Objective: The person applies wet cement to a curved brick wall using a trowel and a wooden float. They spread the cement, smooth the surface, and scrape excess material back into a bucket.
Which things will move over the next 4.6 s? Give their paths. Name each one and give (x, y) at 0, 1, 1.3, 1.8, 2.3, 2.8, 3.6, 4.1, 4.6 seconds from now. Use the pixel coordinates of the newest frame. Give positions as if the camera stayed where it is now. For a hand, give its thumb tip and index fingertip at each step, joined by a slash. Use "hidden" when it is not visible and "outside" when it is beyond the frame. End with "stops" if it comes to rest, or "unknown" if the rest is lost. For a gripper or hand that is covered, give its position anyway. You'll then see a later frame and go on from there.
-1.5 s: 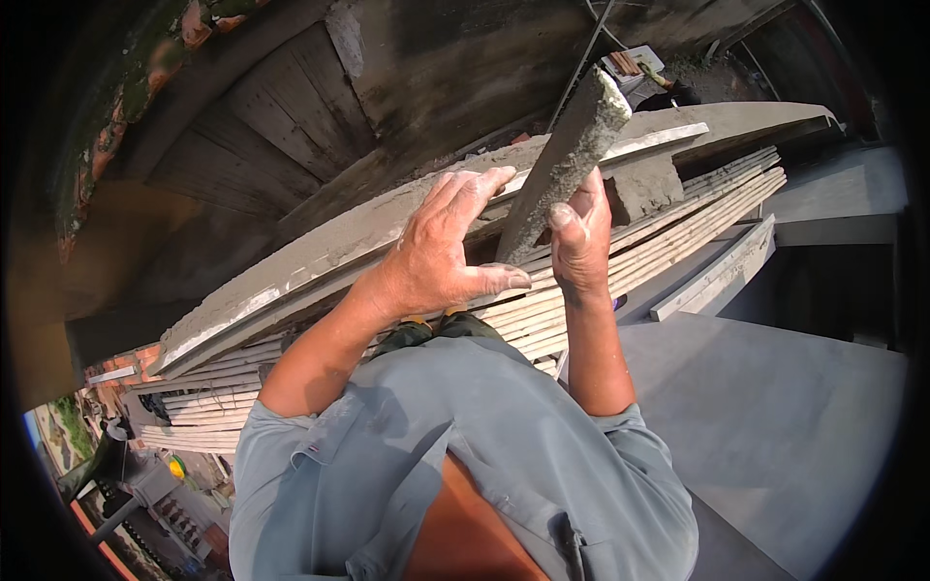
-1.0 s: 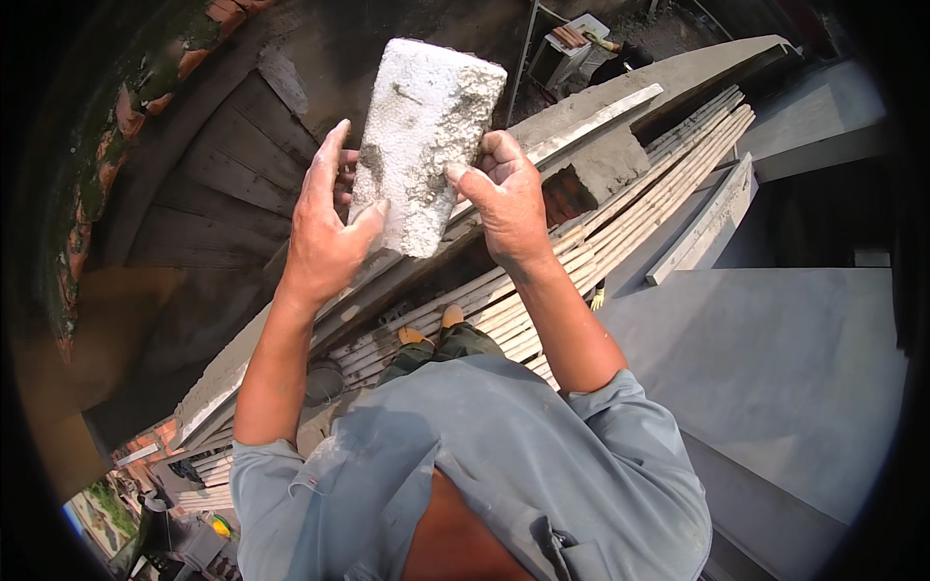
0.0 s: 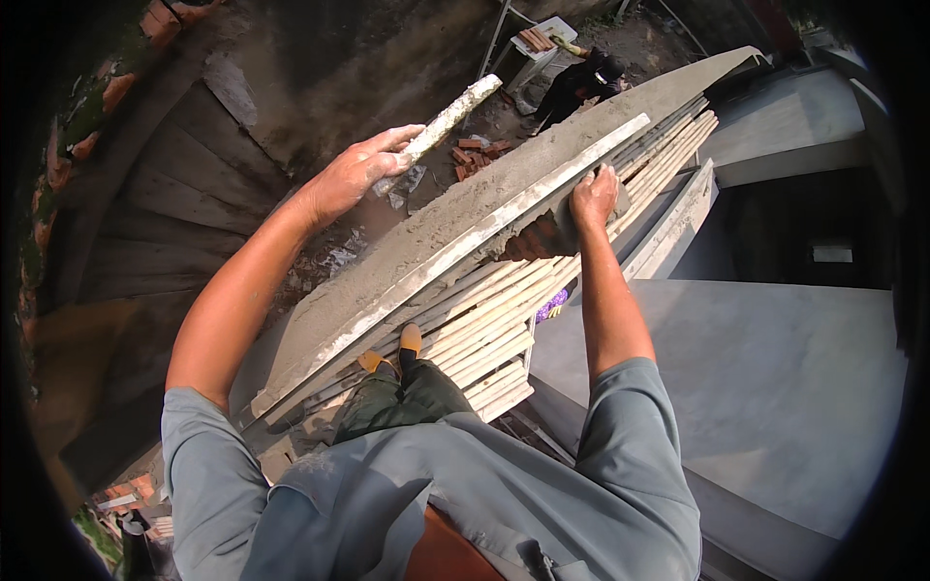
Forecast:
white foam plastering float: (437, 131) (520, 142) (578, 107) (521, 128) (422, 209) (445, 194) (343, 253) (279, 320) (249, 350)
left hand: (400, 165)/(422, 133) (517, 141)/(524, 134) (581, 106)/(583, 101) (516, 128)/(525, 122) (418, 209)/(428, 200) (425, 212)/(441, 196) (325, 266)/(342, 248) (265, 335)/(283, 316) (231, 372)/(248, 348)
right hand: (589, 174)/(604, 164) (588, 184)/(603, 170) (589, 185)/(604, 169) (588, 178)/(605, 170) (595, 176)/(610, 170) (595, 173)/(608, 168) (600, 166)/(611, 167) (603, 162)/(614, 163) (613, 160)/(628, 160)

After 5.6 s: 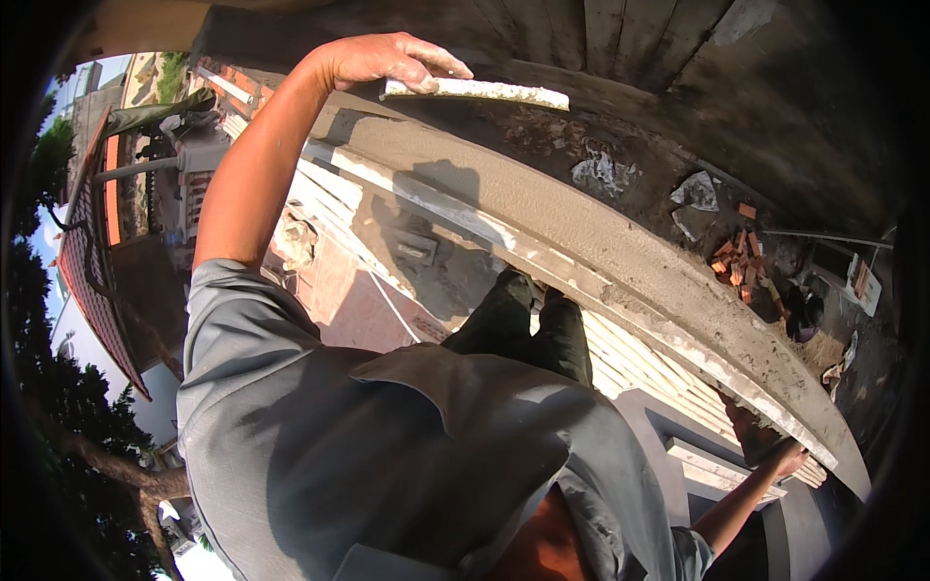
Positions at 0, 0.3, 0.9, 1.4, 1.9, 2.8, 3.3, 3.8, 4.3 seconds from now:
white foam plastering float: (477, 92) (451, 131) (384, 87) (334, 90) (342, 48) (232, 162) (261, 137) (598, 327) (810, 459)
left hand: (428, 93)/(461, 77) (402, 128)/(441, 122) (337, 90)/(371, 83) (310, 89)/(330, 85) (283, 78)/(316, 34) (216, 214)/(220, 169) (253, 182)/(256, 157) (488, 341)/(557, 290) (641, 382)/(744, 286)
right hand: (808, 434)/(805, 442) (816, 447)/(812, 458) (670, 529)/(664, 542) (637, 491)/(638, 505) (668, 492)/(670, 492) (742, 391)/(775, 356) (747, 395)/(787, 362) (679, 423)/(763, 405) (759, 496)/(774, 491)

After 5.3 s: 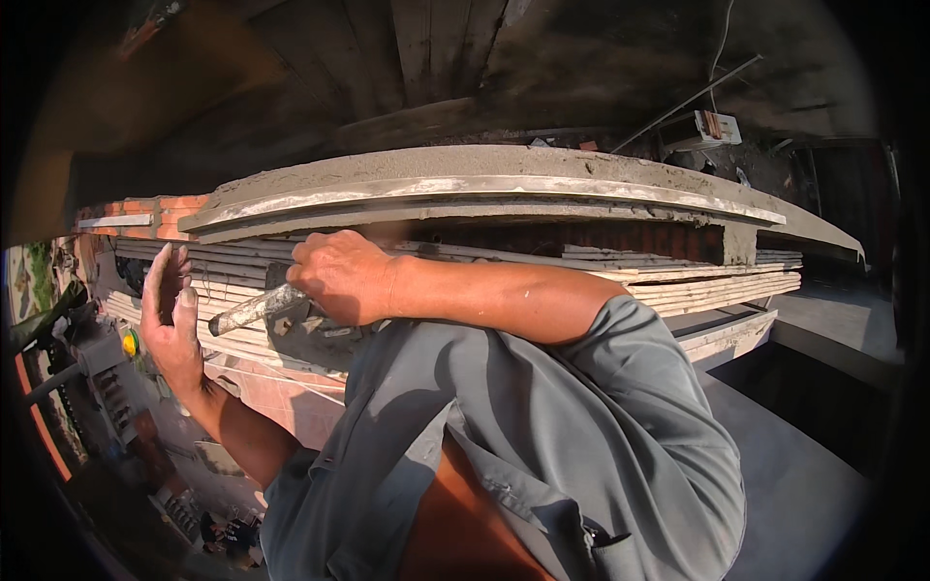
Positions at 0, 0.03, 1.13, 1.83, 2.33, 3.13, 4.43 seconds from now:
white foam plastering float: (264, 306) (261, 301) (176, 242) (87, 204) (108, 245) (138, 225) (142, 221)
long cement-stained metal straightedge: (472, 186) (472, 186) (424, 182) (424, 134) (460, 177) (432, 163) (431, 183)
left hand: (192, 279)/(177, 237) (197, 293)/(178, 247) (181, 289)/(175, 278) (93, 257)/(89, 244) (109, 276)/(112, 263) (130, 248)/(132, 242) (134, 239)/(141, 234)
right hand: (337, 285)/(325, 272) (319, 287)/(306, 276) (549, 192)/(543, 167) (541, 157)/(530, 124) (415, 182)/(412, 162) (397, 164)/(398, 150) (517, 191)/(510, 158)

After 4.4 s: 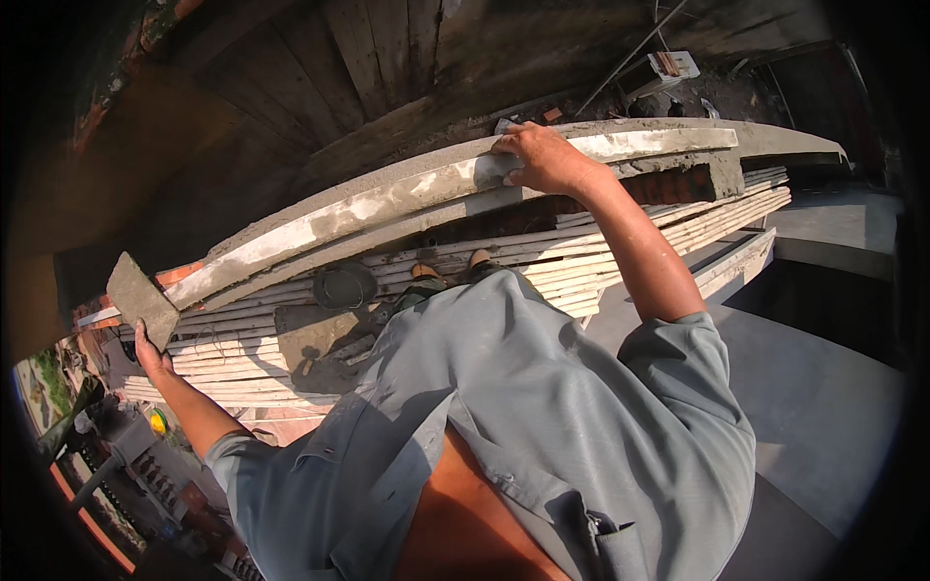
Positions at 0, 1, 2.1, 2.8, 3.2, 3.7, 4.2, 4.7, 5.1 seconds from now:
long cement-stained metal straightedge: (424, 190) (453, 186) (360, 213) (356, 217) (439, 194) (470, 182) (385, 209) (344, 217) (341, 218)
right hand: (512, 177)/(497, 147) (566, 170)/(550, 151) (575, 175)/(551, 139) (575, 178)/(552, 141) (568, 175)/(547, 151) (556, 173)/(544, 156) (570, 179)/(548, 143) stops

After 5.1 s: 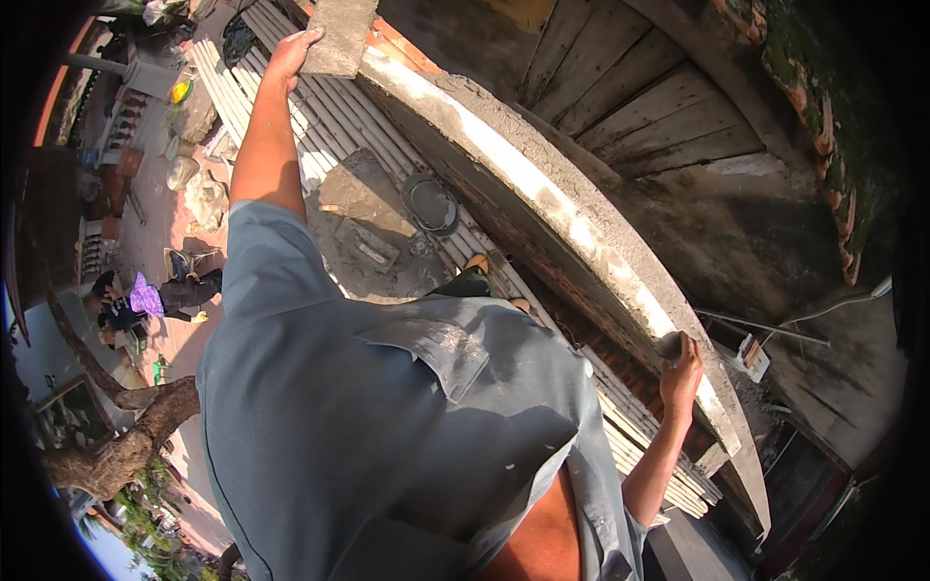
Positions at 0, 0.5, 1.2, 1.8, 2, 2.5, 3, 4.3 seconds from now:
white foam plastering float: (340, 32) (334, 37) (402, 170) (445, 145) (449, 148) (403, 121) (540, 235) (461, 158)
long cement-stained metal straightedge: (559, 208) (550, 198) (540, 167) (544, 167) (545, 167) (553, 175) (567, 191) (566, 189)
left hand: (322, 30)/(322, 32) (312, 27)/(310, 25) (405, 179)/(385, 182) (450, 149)/(425, 148) (461, 153)/(430, 150) (393, 116)/(395, 114) (535, 230)/(530, 228) (466, 164)/(437, 157)

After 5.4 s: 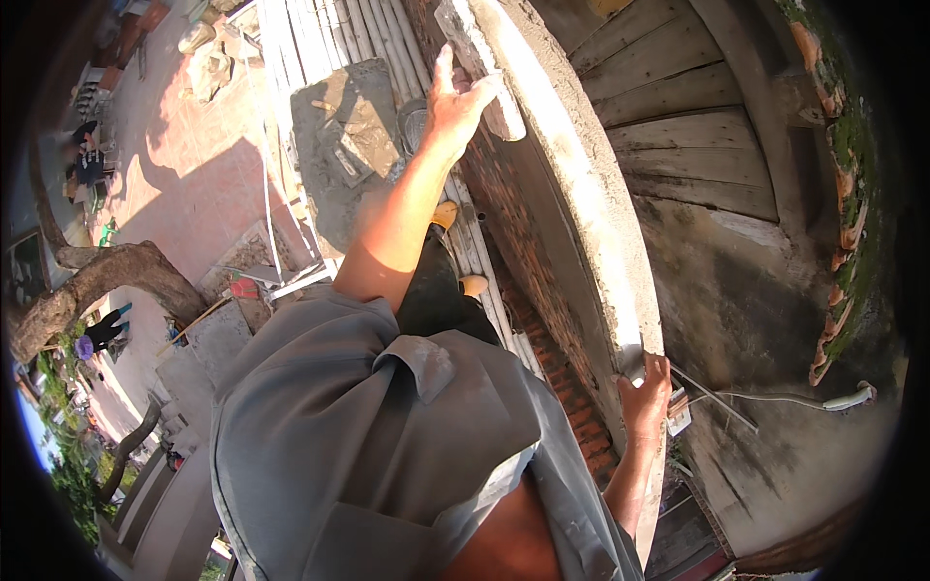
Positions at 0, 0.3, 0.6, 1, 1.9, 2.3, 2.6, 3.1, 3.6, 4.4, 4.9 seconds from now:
white foam plastering float: (481, 67) (486, 109) (549, 226) (565, 243) (426, 8) (487, 112) (441, 17) (443, 27) (456, 89) (596, 310) (623, 437)
long cement-stained metal straightedge: (580, 174) (585, 183) (592, 206) (590, 196) (578, 166) (575, 169) (578, 174) (579, 180) (592, 215) (608, 256) (608, 256)
left hand: (490, 85)/(447, 50) (487, 104)/(463, 94) (557, 234)/(522, 206) (572, 246)/(531, 233) outside (483, 102)/(449, 89) outside outside/(428, 1) (453, 107)/(421, 57) (575, 335)/(597, 268) (598, 438)/(645, 412)
right hand: (625, 382)/(645, 356) (624, 380)/(645, 354) (623, 378)/(645, 353) (622, 377)/(644, 354) (622, 382)/(644, 358) (623, 383)/(644, 355) (624, 383)/(645, 356) (623, 381)/(646, 355) (620, 379)/(645, 351) (647, 405)/(675, 390) (635, 469)/(676, 453)

